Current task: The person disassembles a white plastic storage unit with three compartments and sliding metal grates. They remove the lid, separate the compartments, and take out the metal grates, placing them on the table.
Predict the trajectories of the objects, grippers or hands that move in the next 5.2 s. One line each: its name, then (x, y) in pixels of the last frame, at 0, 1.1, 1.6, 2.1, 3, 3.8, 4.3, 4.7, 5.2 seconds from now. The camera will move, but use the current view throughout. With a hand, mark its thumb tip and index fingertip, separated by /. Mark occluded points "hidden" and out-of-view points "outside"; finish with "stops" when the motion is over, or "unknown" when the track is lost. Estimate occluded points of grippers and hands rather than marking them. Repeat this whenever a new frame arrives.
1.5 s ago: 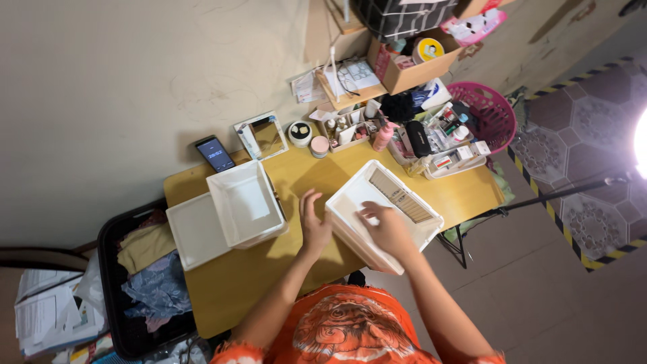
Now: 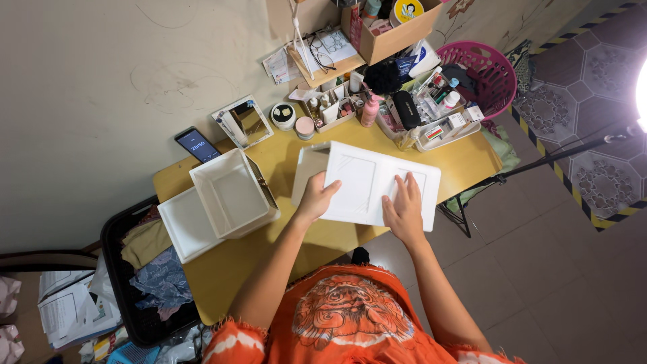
white plastic compartment with ribbed brown doors: (349, 183) (335, 192) (333, 193) (326, 190) (334, 187) (330, 209) (333, 198) (331, 190) (331, 191)
white plastic compartment with ribbed brown doors: (408, 195) (398, 185) (396, 184) (396, 184) (394, 183) (394, 204) (393, 195) (389, 188) (387, 188)
left hand: (340, 182)/(343, 173) (319, 193)/(322, 191) (326, 211)/(325, 209) (311, 209)/(312, 207) (309, 189)/(305, 189) (299, 178)/(300, 184) (301, 195)/(297, 184) (307, 209)/(302, 193) (309, 220)/(305, 205)
right hand: (384, 198)/(397, 177) (364, 223)/(378, 193) (372, 220)/(383, 192) (374, 216)/(388, 190) (413, 188)/(425, 174) (420, 165)/(416, 169) (426, 191)/(420, 178) (424, 203)/(418, 187) (419, 204)/(416, 193)

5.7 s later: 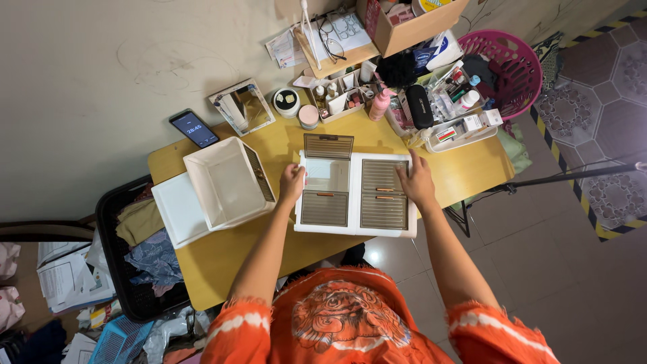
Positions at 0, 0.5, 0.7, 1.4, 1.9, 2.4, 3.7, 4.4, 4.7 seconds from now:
white plastic compartment with ribbed brown doors: (326, 191) (324, 194) (317, 195) (314, 195) (318, 191) (321, 189) (294, 159) (287, 167) (287, 164)
left hand: (303, 167)/(299, 165) (304, 161)/(308, 168) (293, 163)/(298, 171) (286, 182)/(286, 188) (288, 211)/(290, 213) (292, 213)/(295, 216) (320, 185)/(318, 178) (325, 191)/(314, 179) (346, 204)/(332, 191)
right hand: (398, 167)/(411, 149) (397, 164)/(404, 153) (400, 164)/(407, 153) (386, 165)/(401, 145) (325, 154)/(322, 136) (324, 194)/(319, 183) (314, 168)/(317, 154) (323, 175)/(325, 157) (381, 182)/(386, 164)

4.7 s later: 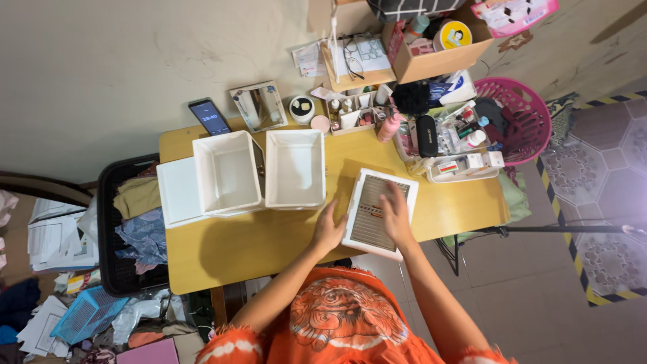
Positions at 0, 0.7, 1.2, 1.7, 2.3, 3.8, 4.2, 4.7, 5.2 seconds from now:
white plastic compartment with ribbed brown doors: (380, 213) (387, 209) (380, 183) (381, 177) (381, 176) (356, 164) stops
left hand: (346, 215)/(335, 200) (368, 227)/(370, 222) (392, 206)/(395, 198) (405, 203)/(408, 196) (409, 206)/(406, 196) (317, 213)/(319, 209) (297, 213)/(286, 206) (247, 215)/(235, 205) (244, 209)/(243, 207)
right hand: (383, 198)/(391, 183) (405, 232)/(407, 222) (408, 209)/(406, 203) (412, 190)/(405, 192) (406, 190)/(406, 196) (323, 219)/(312, 214) (317, 213)/(314, 201) (319, 226)/(327, 205) (300, 254)/(308, 239)

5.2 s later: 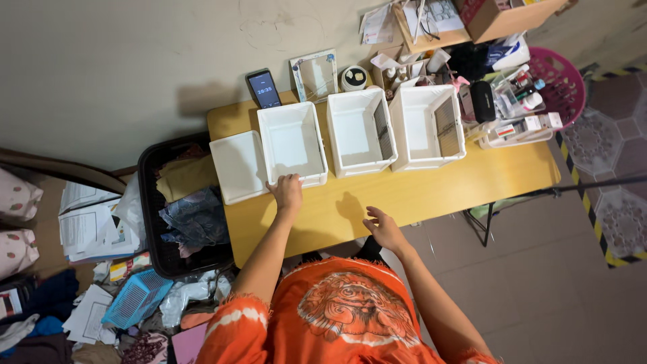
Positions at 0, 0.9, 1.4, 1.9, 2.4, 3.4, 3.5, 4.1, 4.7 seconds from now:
white plastic compartment with ribbed brown doors: (292, 146) (300, 184) (346, 164) (423, 156) (455, 182) (462, 208) (463, 206) (462, 199) (470, 199)
left hand: (300, 181)/(298, 179) (305, 227)/(298, 225) (337, 224)/(331, 220) (400, 216)/(395, 203) (432, 202)/(443, 198) (430, 210)/(436, 211) (431, 209)/(437, 209) (428, 200)/(431, 202) (437, 192)/(437, 197)
right hand: (365, 221)/(369, 208) (368, 195)/(356, 197) (400, 191)/(388, 179) (471, 202)/(467, 182) (483, 229)/(492, 205) (474, 242)/(482, 230) (474, 240)/(483, 229) (477, 228)/(489, 217) (491, 197)/(494, 193)

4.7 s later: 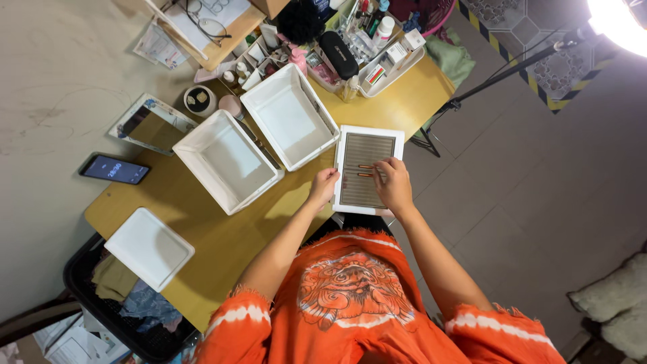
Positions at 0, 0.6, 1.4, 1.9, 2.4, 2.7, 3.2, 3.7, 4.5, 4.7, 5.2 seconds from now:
left hand: (338, 174)/(342, 177) (335, 190)/(338, 195) (336, 201)/(340, 200) (338, 201)/(343, 201) (339, 200)/(342, 200) (340, 200)/(342, 202) (335, 200)/(341, 202) (336, 194)/(341, 194) (338, 201)/(338, 199) stops
right hand: (373, 171)/(375, 165) (364, 185)/(365, 180) (375, 200)/(380, 195) (370, 206)/(374, 210) (372, 206)/(375, 210) (373, 205)/(376, 208) (373, 208)/(373, 211) (372, 207)/(371, 201) (368, 200)/(372, 200) stops

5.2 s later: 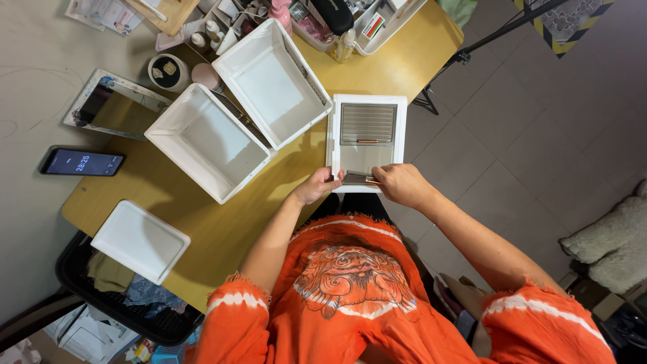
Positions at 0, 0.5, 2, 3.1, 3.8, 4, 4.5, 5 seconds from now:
left hand: (342, 183)/(340, 180) (345, 183)/(342, 181) (333, 166)/(339, 166) (328, 120)/(335, 128) (332, 114)/(344, 122) (333, 115)/(344, 122) (333, 94)/(341, 105) (339, 94)/(344, 107)
right hand: (378, 180)/(383, 179) (379, 181)/(384, 177) (377, 203)/(367, 188) (369, 125)/(363, 115) (378, 95)/(387, 81) (379, 104)/(379, 90) (378, 106)/(379, 94) (384, 104)/(380, 92)

